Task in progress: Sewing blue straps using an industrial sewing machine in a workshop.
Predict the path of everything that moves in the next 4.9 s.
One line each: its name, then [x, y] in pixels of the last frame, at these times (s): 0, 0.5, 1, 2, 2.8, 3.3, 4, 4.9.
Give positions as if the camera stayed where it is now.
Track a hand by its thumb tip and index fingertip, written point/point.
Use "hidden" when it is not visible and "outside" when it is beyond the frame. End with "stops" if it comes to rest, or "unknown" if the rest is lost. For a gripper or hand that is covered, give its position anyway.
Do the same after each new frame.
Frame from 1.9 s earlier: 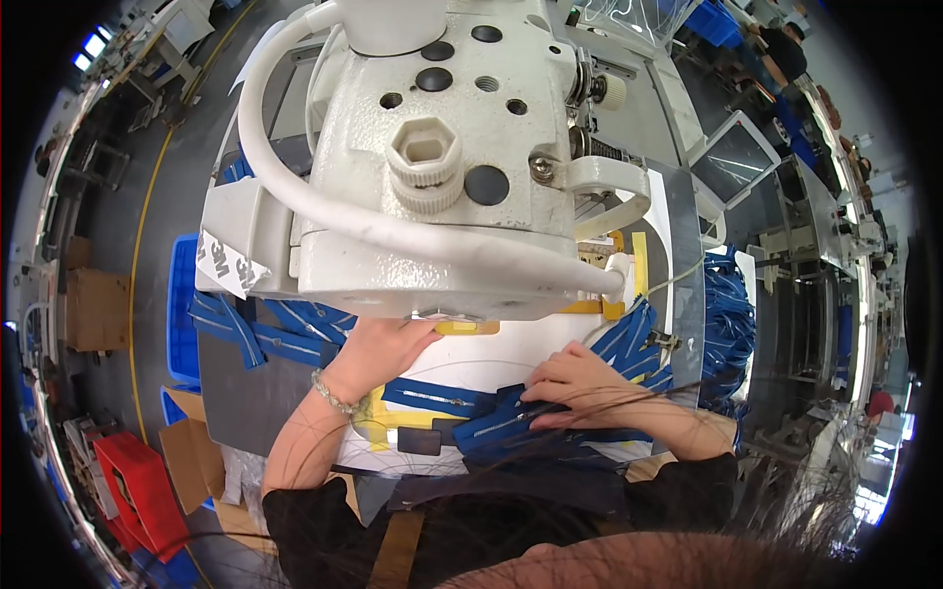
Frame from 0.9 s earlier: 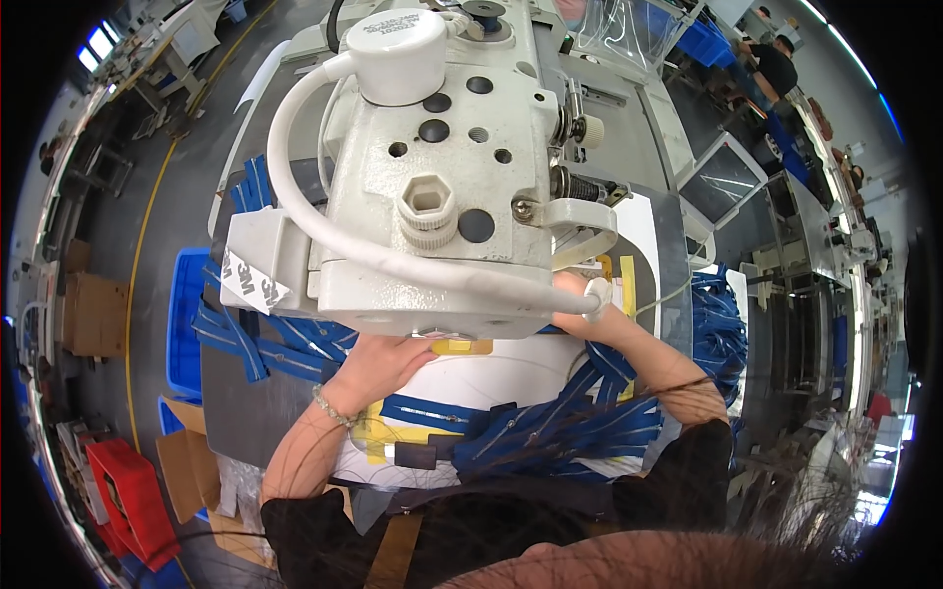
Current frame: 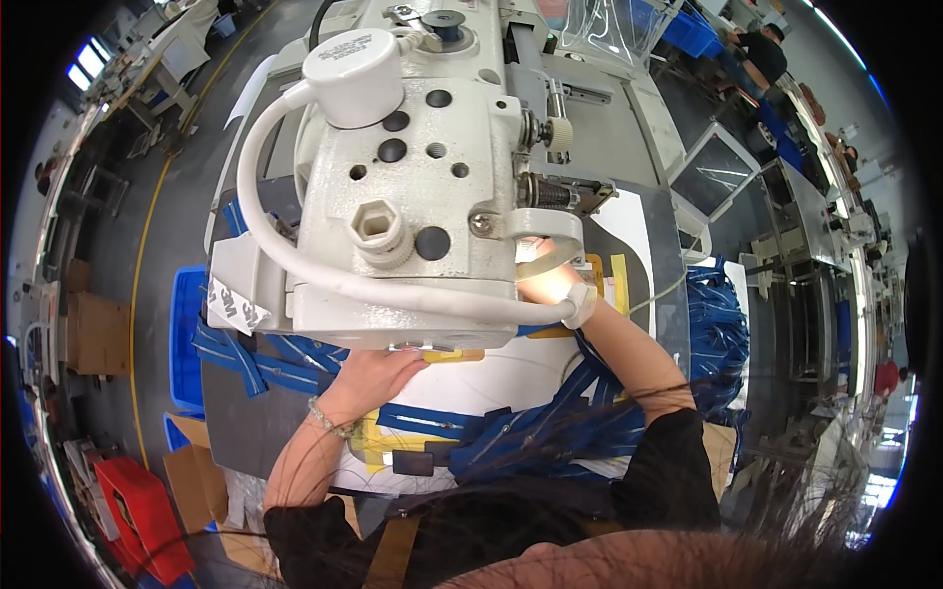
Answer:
left hand: [424, 368]/[420, 354] [432, 367]/[431, 336] [416, 368]/[421, 357] [404, 393]/[406, 388] [417, 381]/[422, 373] [409, 382]/[416, 372] [415, 372]/[425, 360] [416, 373]/[431, 364]
right hand: [488, 276]/[486, 247] [526, 355]/[505, 336] [535, 352]/[512, 338] [529, 365]/[509, 349] [518, 372]/[503, 358] [523, 357]/[497, 343] [519, 363]/[490, 341] [519, 370]/[494, 339]

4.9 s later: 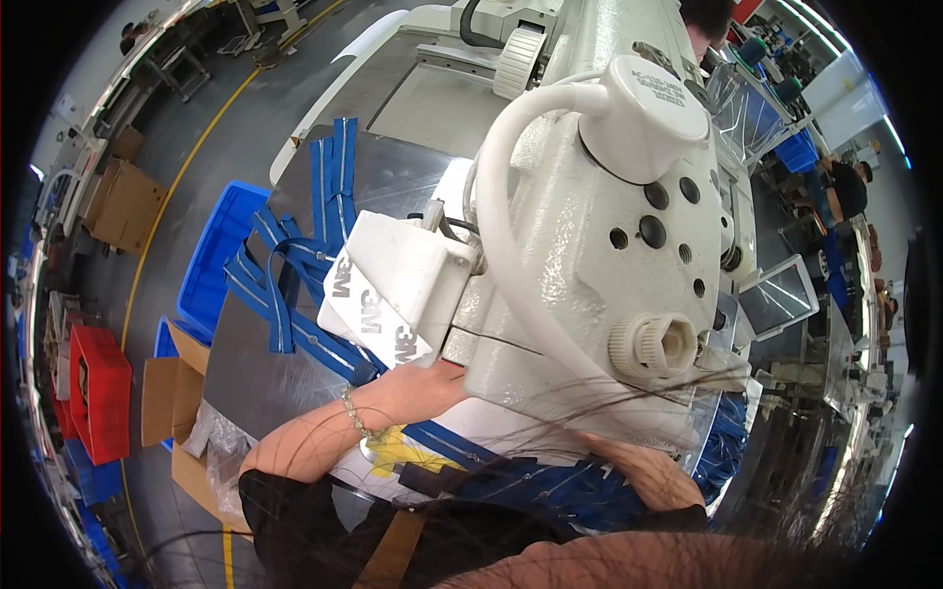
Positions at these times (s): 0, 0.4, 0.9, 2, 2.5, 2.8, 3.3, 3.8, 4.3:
left hand: [455, 391]/[472, 387] [460, 390]/[482, 383] [472, 387]/[475, 379] [469, 386]/[492, 374] [474, 383]/[510, 370] [475, 391]/[499, 365] [477, 393]/[486, 360] [478, 391]/[493, 372] [477, 387]/[486, 372]
right hand: [557, 426]/[545, 388] [559, 424]/[548, 387] [564, 408]/[553, 380] [555, 394]/[537, 364] [546, 398]/[524, 364] [559, 375]/[530, 363] [547, 399]/[528, 377] [538, 399]/[529, 383] [541, 394]/[547, 384]

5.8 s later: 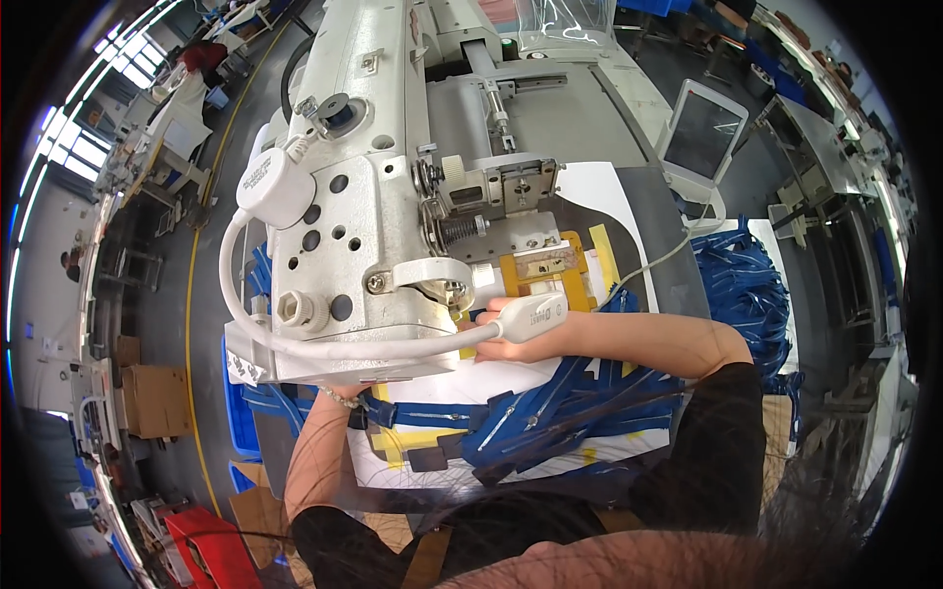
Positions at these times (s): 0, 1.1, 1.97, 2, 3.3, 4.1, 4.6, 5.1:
blue zipper strap: hidden [486, 327] hidden hidden [528, 434] [486, 401] [479, 405] [472, 404]
left hand: [405, 349]/[404, 320] [443, 371]/[418, 339] [452, 378]/[433, 345] [452, 379]/[433, 346] [471, 402]/[472, 367] [441, 394]/[444, 372] [434, 386]/[440, 352] [442, 387]/[443, 350]
right hand: [489, 354]/[483, 344] [493, 350]/[504, 344] [495, 344]/[489, 339] [495, 345]/[490, 341] [527, 462]/[511, 468] [524, 428]/[473, 421] [519, 429]/[475, 421] [513, 426]/[474, 420]

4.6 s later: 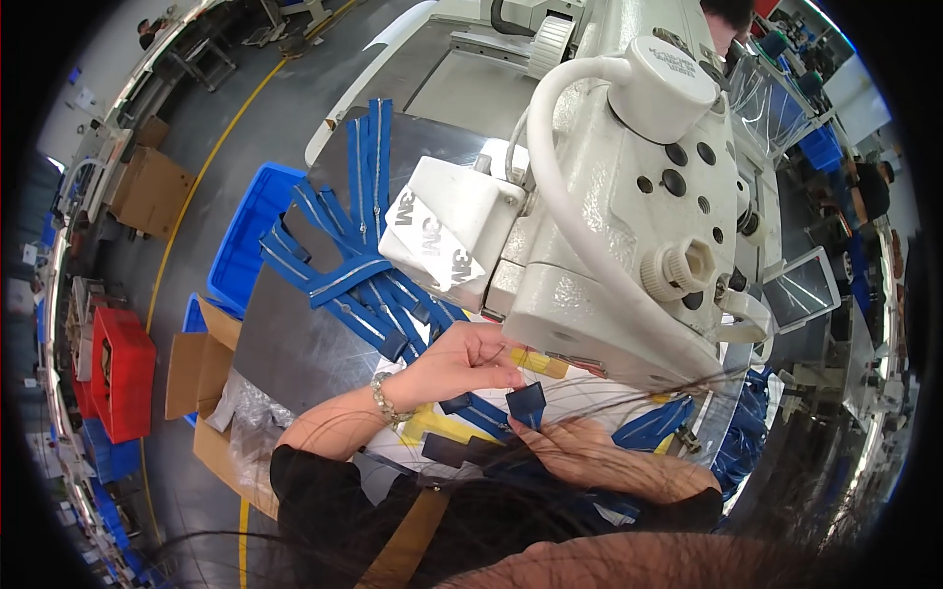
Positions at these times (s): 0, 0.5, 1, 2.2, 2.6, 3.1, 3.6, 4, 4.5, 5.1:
blue zipper strap: [526, 409] [523, 406] [520, 407] [524, 397] [527, 396] [528, 393] [531, 389] [524, 409] [329, 279] [342, 275]
left hand: [516, 379]/[537, 347] [520, 382]/[536, 344] [525, 392]/[540, 347] [518, 368]/[532, 341] [513, 357]/[527, 336] [514, 353]/[520, 338] [509, 376]/[504, 347] [513, 397]/[536, 382] [319, 214]/[266, 182] [267, 243]/[215, 199]
right hand: [547, 450]/[517, 424] [546, 447]/[520, 424] [543, 443]/[519, 419] [537, 423]/[550, 416] [535, 424]/[549, 422] [537, 423]/[555, 418] [539, 418]/[557, 414] [534, 432]/[553, 417] [538, 443]/[536, 422] [525, 445]/[528, 420]

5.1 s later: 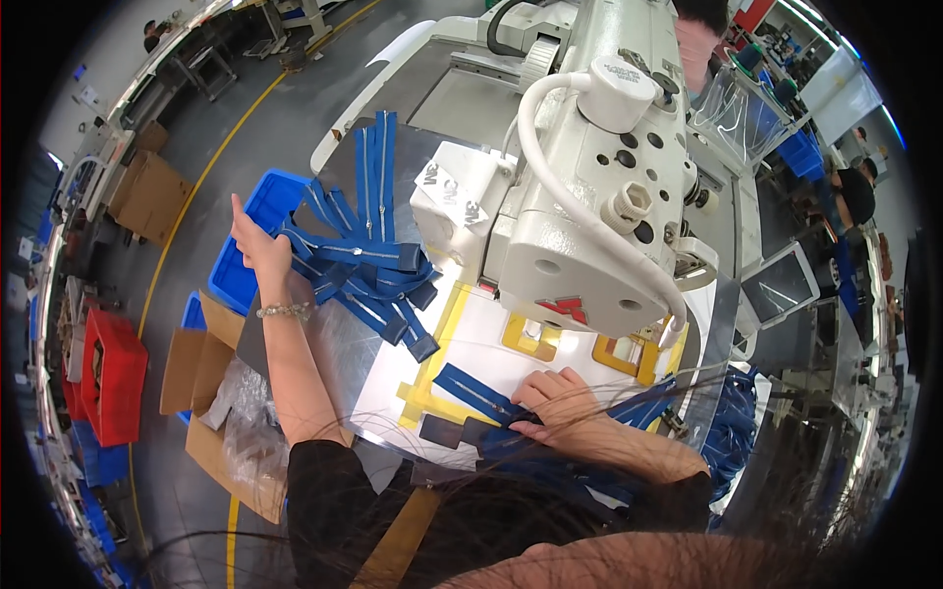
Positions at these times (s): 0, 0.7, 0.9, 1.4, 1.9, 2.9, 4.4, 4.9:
small dark blue end tab: hidden hidden [522, 413] [522, 371] [519, 365] stops
left hand: [277, 238]/[231, 192] [365, 241]/[387, 221] [399, 266]/[416, 257] [502, 378]/[513, 351] [495, 373]/[515, 369] [518, 359]/[505, 354] [513, 360]/[494, 356] [513, 363]/[513, 360]
right hand: [519, 427]/[521, 401] [525, 426]/[526, 409] [526, 421]/[526, 412] [551, 376]/[552, 372] [544, 356]/[536, 364] [527, 379]/[526, 365] [529, 371]/[528, 370] [528, 371]/[526, 370]

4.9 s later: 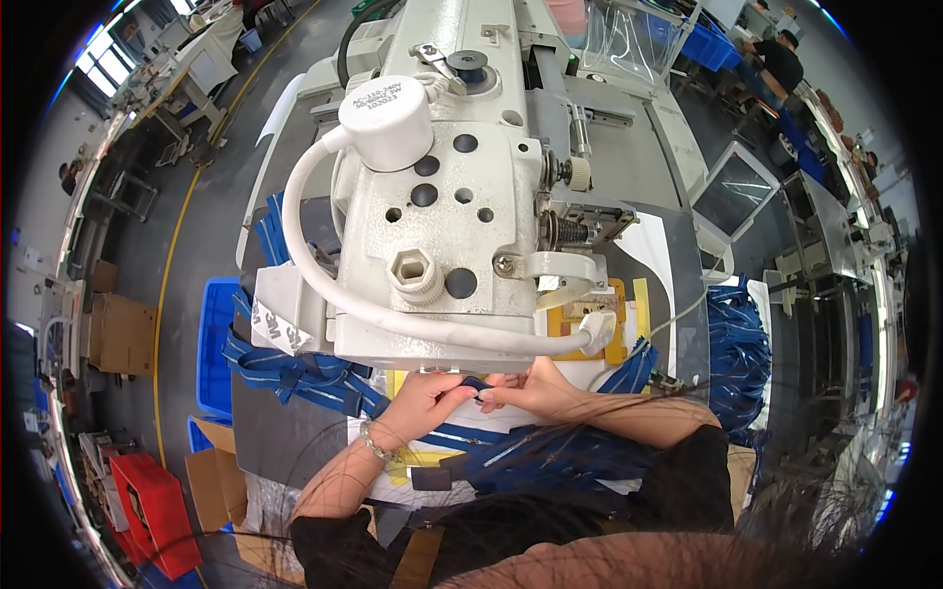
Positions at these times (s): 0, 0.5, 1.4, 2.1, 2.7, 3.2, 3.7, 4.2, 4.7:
left hand: [472, 393]/[473, 388] [475, 394]/[453, 399] [478, 398]/[464, 398] [464, 377]/[458, 383] [468, 375]/[460, 387] [472, 393]/[462, 383] [484, 416]/[479, 378] [478, 410]/[473, 370] [455, 400]/[446, 377]
right hand: [487, 396]/[485, 396] [485, 397]/[484, 394] [485, 403]/[499, 397] [480, 385]/[492, 388] [479, 390]/[497, 394] [476, 352]/[492, 363] [477, 350]/[489, 362] [503, 366]/[505, 356] [524, 382]/[499, 369]

